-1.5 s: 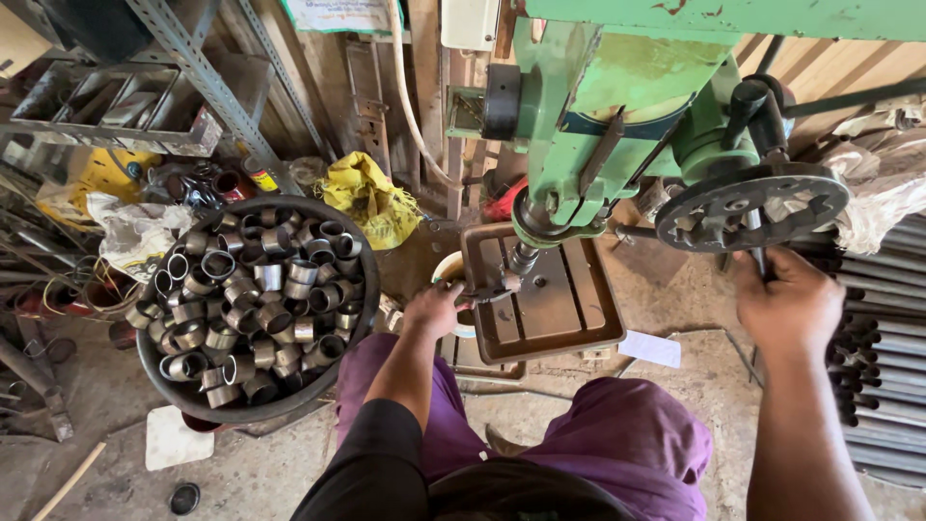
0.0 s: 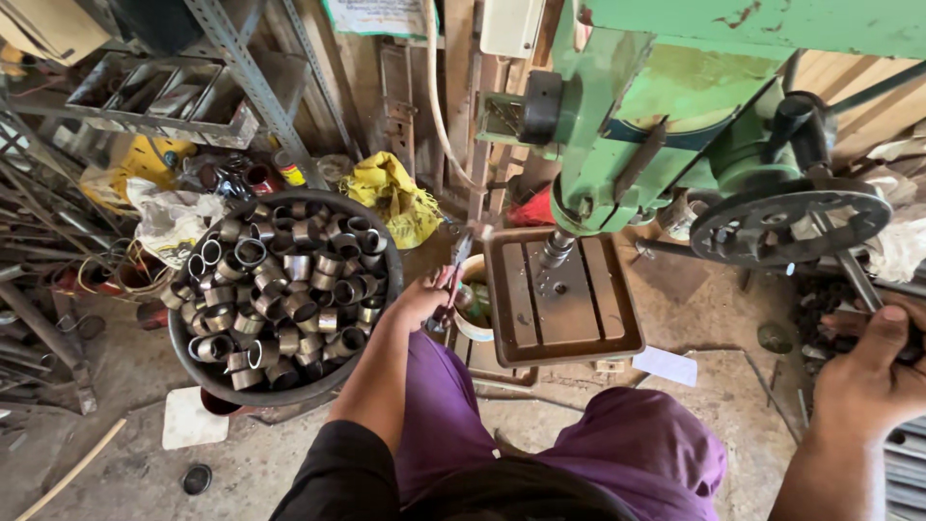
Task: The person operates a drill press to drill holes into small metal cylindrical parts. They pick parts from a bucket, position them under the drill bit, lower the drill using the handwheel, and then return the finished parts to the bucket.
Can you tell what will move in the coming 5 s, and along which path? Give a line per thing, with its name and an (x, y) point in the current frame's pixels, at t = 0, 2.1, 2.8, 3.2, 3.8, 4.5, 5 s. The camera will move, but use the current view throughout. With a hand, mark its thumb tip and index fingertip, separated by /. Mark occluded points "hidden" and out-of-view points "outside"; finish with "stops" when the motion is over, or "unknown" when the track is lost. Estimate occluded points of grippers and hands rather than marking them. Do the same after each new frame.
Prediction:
red-handled pliers: (456, 268) hidden (501, 309) (500, 296) stops
drill press feed lever with black knobs: (859, 281) hidden (856, 273) (855, 273) (832, 274) (806, 277) (815, 278)
short metal sleeve: hidden hidden (537, 300) (532, 282) stops
left hand: (450, 295)/(459, 281) (353, 261)/(352, 248) (475, 316)/(484, 305) (478, 306)/(478, 301) (489, 302)/(479, 302) (489, 304)/(483, 289) (493, 305)/(485, 287)

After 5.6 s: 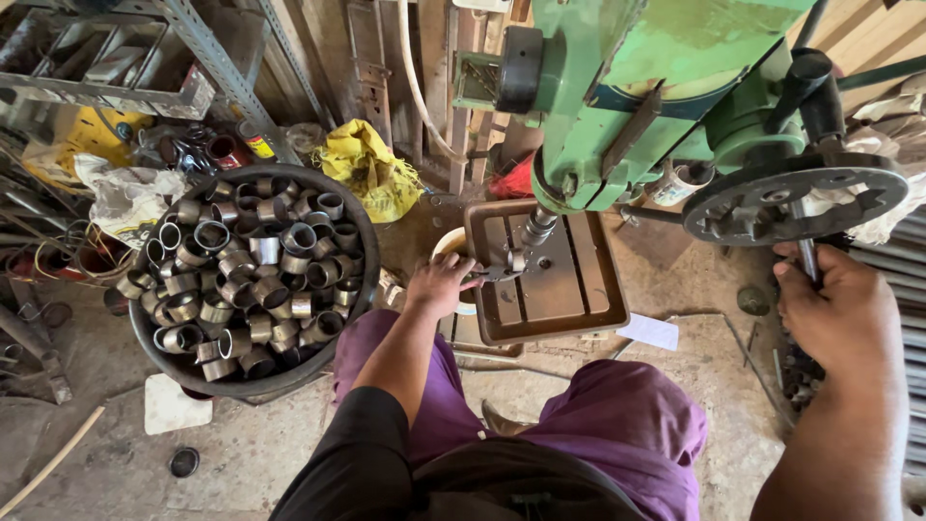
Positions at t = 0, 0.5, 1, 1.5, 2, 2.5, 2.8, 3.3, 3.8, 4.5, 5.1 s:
drill press feed lever with black knobs: (807, 255) (787, 250) (794, 252) (778, 249) (779, 251) (771, 248) (772, 246) (767, 245) (766, 245) (765, 246) (737, 248)
right hand: (780, 268)/(781, 258) (767, 259)/(768, 256) (775, 261)/(775, 256) (761, 252)/(765, 252) (765, 256)/(765, 265) (757, 246)/(755, 259) (759, 245)/(756, 261) (754, 244)/(754, 258) (749, 240)/(751, 264) (747, 233)/(748, 257) (764, 213)/(733, 232)

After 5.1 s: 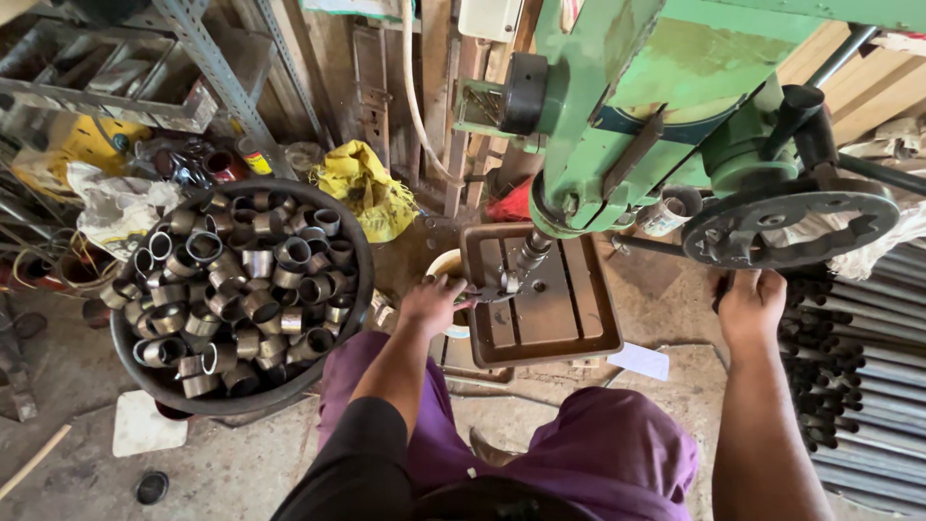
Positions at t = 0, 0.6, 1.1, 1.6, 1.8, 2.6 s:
drill press feed lever with black knobs: (726, 279) (747, 299) (836, 250) (788, 273) (785, 273) (744, 268)
right hand: (752, 247)/(722, 264) (900, 121)/(835, 72) (787, 282)/(784, 245) (759, 276)/(778, 299) (757, 273)/(782, 293) (727, 266)/(744, 290)

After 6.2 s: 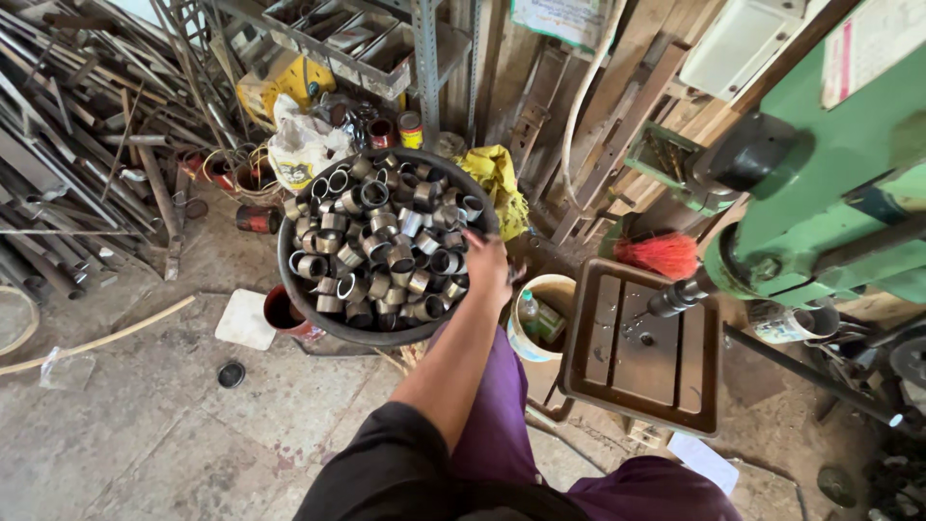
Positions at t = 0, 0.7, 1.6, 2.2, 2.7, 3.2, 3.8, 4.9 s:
red-handled pliers: (475, 243) (575, 335) (593, 373) (616, 394) (621, 393) (615, 392) (583, 332) (576, 322)
short metal sleeve: hidden (615, 333) (647, 372) (696, 395) (679, 398) (669, 396) (619, 327) (611, 320)
left hand: (500, 239)/(498, 239) (540, 346)/(552, 342) (561, 387)/(584, 390) (569, 409)/(594, 395) (583, 398)/(617, 403) (583, 398)/(605, 399) (571, 337)/(569, 319) (557, 324)/(557, 306)
right hand: outside outside (729, 416)/(723, 413) (701, 399)/(710, 387) (676, 416)/(686, 388) (666, 411)/(673, 390) outside (921, 422)/(910, 433)

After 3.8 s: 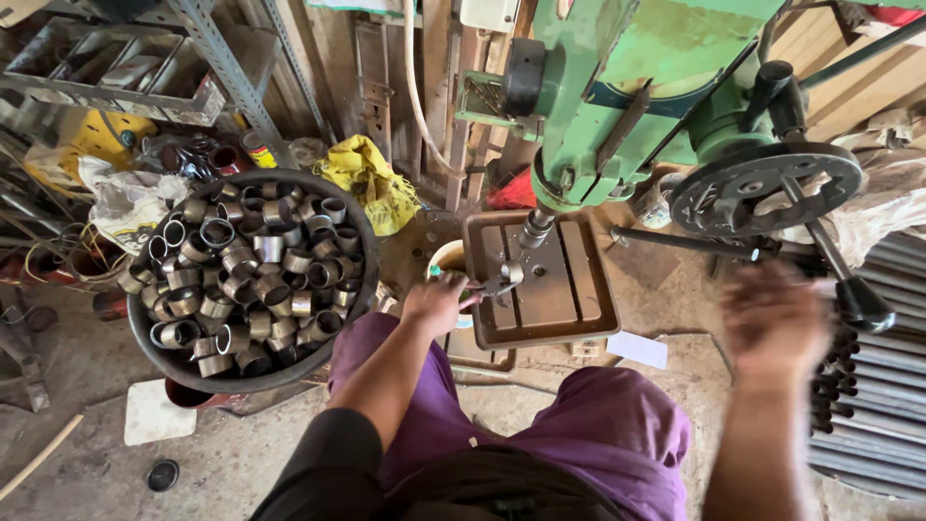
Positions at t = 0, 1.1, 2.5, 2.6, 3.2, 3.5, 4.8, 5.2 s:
drill press feed lever with black knobs: (826, 247) (771, 252) (755, 250) (751, 249) (743, 247) (742, 251) (724, 259) (772, 250)
left hand: (474, 299)/(467, 283) (460, 290)/(455, 273) (461, 289)/(462, 274) (462, 290)/(462, 274) (464, 293)/(460, 270) (457, 297)/(460, 269) stops
right hand: (787, 279)/(762, 264) (750, 264)/(746, 275) (735, 259)/(737, 269) (734, 259)/(735, 268) (732, 251)/(733, 253) (733, 251)/(734, 252) (734, 232)/(705, 258) (755, 245)/(742, 262)

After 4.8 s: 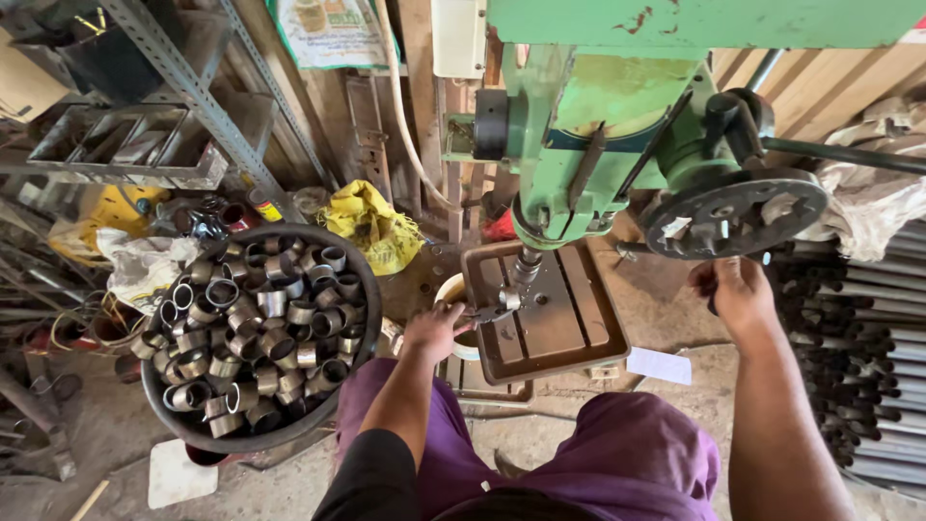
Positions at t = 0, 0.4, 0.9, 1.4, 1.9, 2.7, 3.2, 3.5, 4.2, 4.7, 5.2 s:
drill press feed lever with black knobs: (719, 271) (762, 258) (790, 250) (778, 253) (722, 271) (789, 157) (767, 252) (777, 251) (752, 253) (745, 254) (781, 243)
right hand: (722, 244)/(697, 272) (741, 257)/(732, 274) (778, 262)/(788, 247) (764, 268)/(769, 257) (760, 223)/(733, 221) (818, 116)/(806, 106) (742, 271)/(748, 263) (756, 271)/(760, 265) (736, 264)/(754, 243) (729, 270)/(743, 261) (858, 275)/(892, 264)

